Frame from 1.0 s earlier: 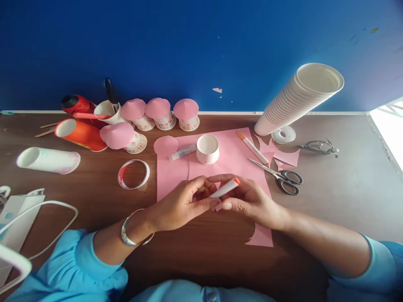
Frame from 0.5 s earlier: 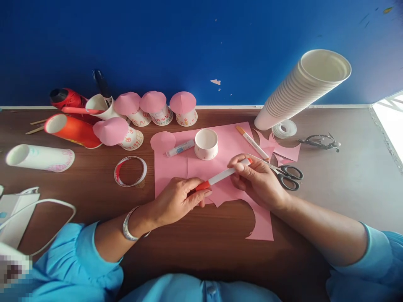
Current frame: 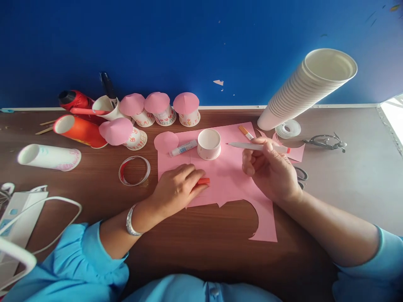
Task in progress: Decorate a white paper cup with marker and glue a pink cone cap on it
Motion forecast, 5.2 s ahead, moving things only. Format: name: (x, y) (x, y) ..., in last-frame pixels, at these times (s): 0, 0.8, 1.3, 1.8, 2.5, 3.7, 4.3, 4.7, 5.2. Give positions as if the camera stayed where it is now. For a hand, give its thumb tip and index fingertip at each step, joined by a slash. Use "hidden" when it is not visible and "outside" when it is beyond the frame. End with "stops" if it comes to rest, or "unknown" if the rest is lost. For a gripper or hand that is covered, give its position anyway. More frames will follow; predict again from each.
white marker with red end: (258, 147) (251, 149) (250, 157) (301, 202) (265, 196) (258, 190) (257, 191) (258, 188) (257, 193)
white paper cup with drawn windows: (209, 144) (221, 156) (221, 159) (205, 145) (212, 147) stops
left hand: (208, 184)/(203, 180) (225, 152)/(214, 132) (229, 186)/(227, 149) (211, 169)/(211, 144) (220, 169)/(221, 149) stops
right hand: (268, 139)/(256, 142) (225, 180)/(243, 146) (225, 184)/(240, 151) (288, 221)/(260, 195) (242, 187)/(236, 183) (236, 182)/(236, 180) (236, 182)/(236, 182) (237, 182)/(234, 177) (235, 184)/(234, 183)

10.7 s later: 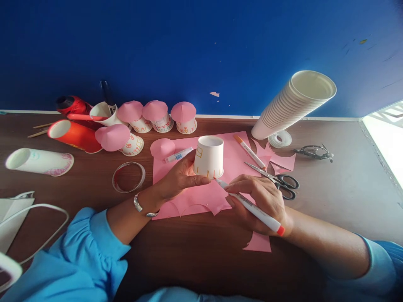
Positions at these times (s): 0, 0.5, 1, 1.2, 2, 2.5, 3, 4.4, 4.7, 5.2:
white marker with red end: (250, 206) (261, 203) (260, 205) (259, 205) (262, 210) (256, 182) (243, 176) (258, 210) (256, 209) (258, 215)
white paper cup with drawn windows: (209, 157) (205, 156) (206, 158) (205, 158) (206, 158) (204, 159) (212, 169) (209, 160) stops
left hand: (215, 179)/(218, 161) (206, 177)/(216, 154) (205, 180)/(217, 159) (205, 180)/(215, 157) (205, 181)/(216, 158) (203, 186)/(215, 165) (212, 199)/(224, 160) (213, 186)/(217, 157) stops
right hand: (229, 193)/(227, 195) (236, 191)/(236, 189) (236, 193)/(236, 194) (234, 192)/(234, 193) (237, 197)/(235, 199) (229, 187)/(239, 169) (222, 188)/(229, 170) (237, 193)/(233, 195) (235, 192)/(232, 194) (236, 196)/(231, 202)

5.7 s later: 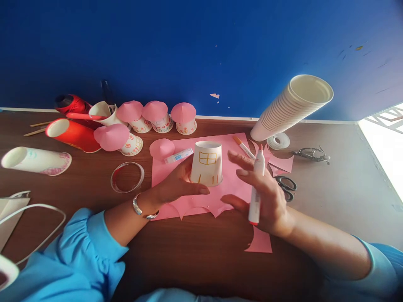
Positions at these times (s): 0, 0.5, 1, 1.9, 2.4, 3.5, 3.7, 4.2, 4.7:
white marker with red end: (257, 185) (250, 173) (265, 216) (257, 211) (266, 219) (265, 215) (263, 217) (259, 213) (259, 216)
white paper cup with drawn windows: (207, 164) (212, 171) (208, 160) stops
left hand: (211, 192)/(216, 157) (204, 193)/(222, 167) (208, 185)/(216, 161) (209, 186)/(216, 157) (210, 187)/(217, 159) (209, 184)/(217, 161) stops
right hand: (226, 197)/(236, 172) (221, 189)/(231, 160) (241, 201)/(236, 198) (237, 196)/(233, 196) (245, 206)/(236, 202) (250, 216)/(232, 189) (242, 202)/(235, 201) (239, 198)/(235, 198) (238, 199)/(235, 203)

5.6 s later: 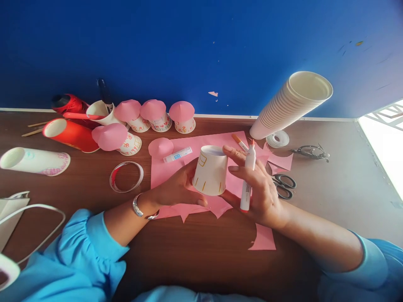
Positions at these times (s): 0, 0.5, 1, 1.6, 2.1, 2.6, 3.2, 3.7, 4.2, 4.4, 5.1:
white marker with red end: (248, 177) (264, 215) (258, 213) (254, 210) (257, 216) (252, 195) (244, 170) (242, 170) (240, 171) (245, 172) (258, 220)
white paper cup with drawn windows: (210, 170) (207, 159) (207, 159) (208, 159) (208, 159) (207, 165) (210, 171) (210, 173) (209, 173) (207, 168) (201, 159)
left hand: (208, 204)/(221, 159) (207, 183)/(215, 161) (209, 184)/(215, 158) (209, 183)/(216, 158) (206, 183)/(213, 156) (210, 196)/(216, 156) (212, 202)/(222, 161) (213, 204)/(223, 165) (211, 202)/(222, 163) (207, 195)/(215, 162) (208, 188)/(210, 158)
right hand: (228, 185)/(226, 170) (253, 219)/(231, 187) (239, 200)/(233, 199) (236, 196)/(231, 195) (236, 202)/(232, 202) (228, 196)/(227, 193) (220, 186)/(227, 165) (220, 189)/(225, 168) (218, 192)/(224, 168) (217, 197)/(229, 170) (240, 211)/(228, 209)

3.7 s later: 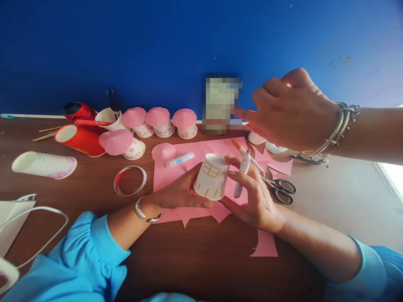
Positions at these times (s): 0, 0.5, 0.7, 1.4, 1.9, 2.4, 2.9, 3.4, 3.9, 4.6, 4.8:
white marker with red end: (242, 174) (240, 176) (245, 176) (258, 223) (251, 180) (242, 181) (261, 180) (249, 223) (248, 218) (249, 225) (249, 217)
white paper cup with drawn windows: (212, 177) (210, 177) (208, 172) (203, 163) (201, 163) (207, 172) (208, 168) (206, 165) (205, 165) (206, 165) (203, 162)
left hand: (214, 208)/(224, 170) (212, 206)/(223, 168) (209, 199)/(216, 166) (209, 192)/(211, 162) (207, 188)/(209, 168) (215, 202)/(217, 162) (210, 195)/(217, 164) (215, 192)/(215, 165) (216, 193)/(215, 168) (215, 195)/(216, 167) (211, 186)/(214, 160)
right hand: (221, 193)/(225, 173) (219, 196)/(225, 173) (218, 201)/(229, 174) (240, 214)/(229, 212) (222, 189)/(227, 166) (223, 189)/(223, 169) (231, 195)/(243, 164) (234, 215)/(226, 208) (232, 210)/(226, 204) (232, 217)/(225, 209) (235, 215)/(228, 208)

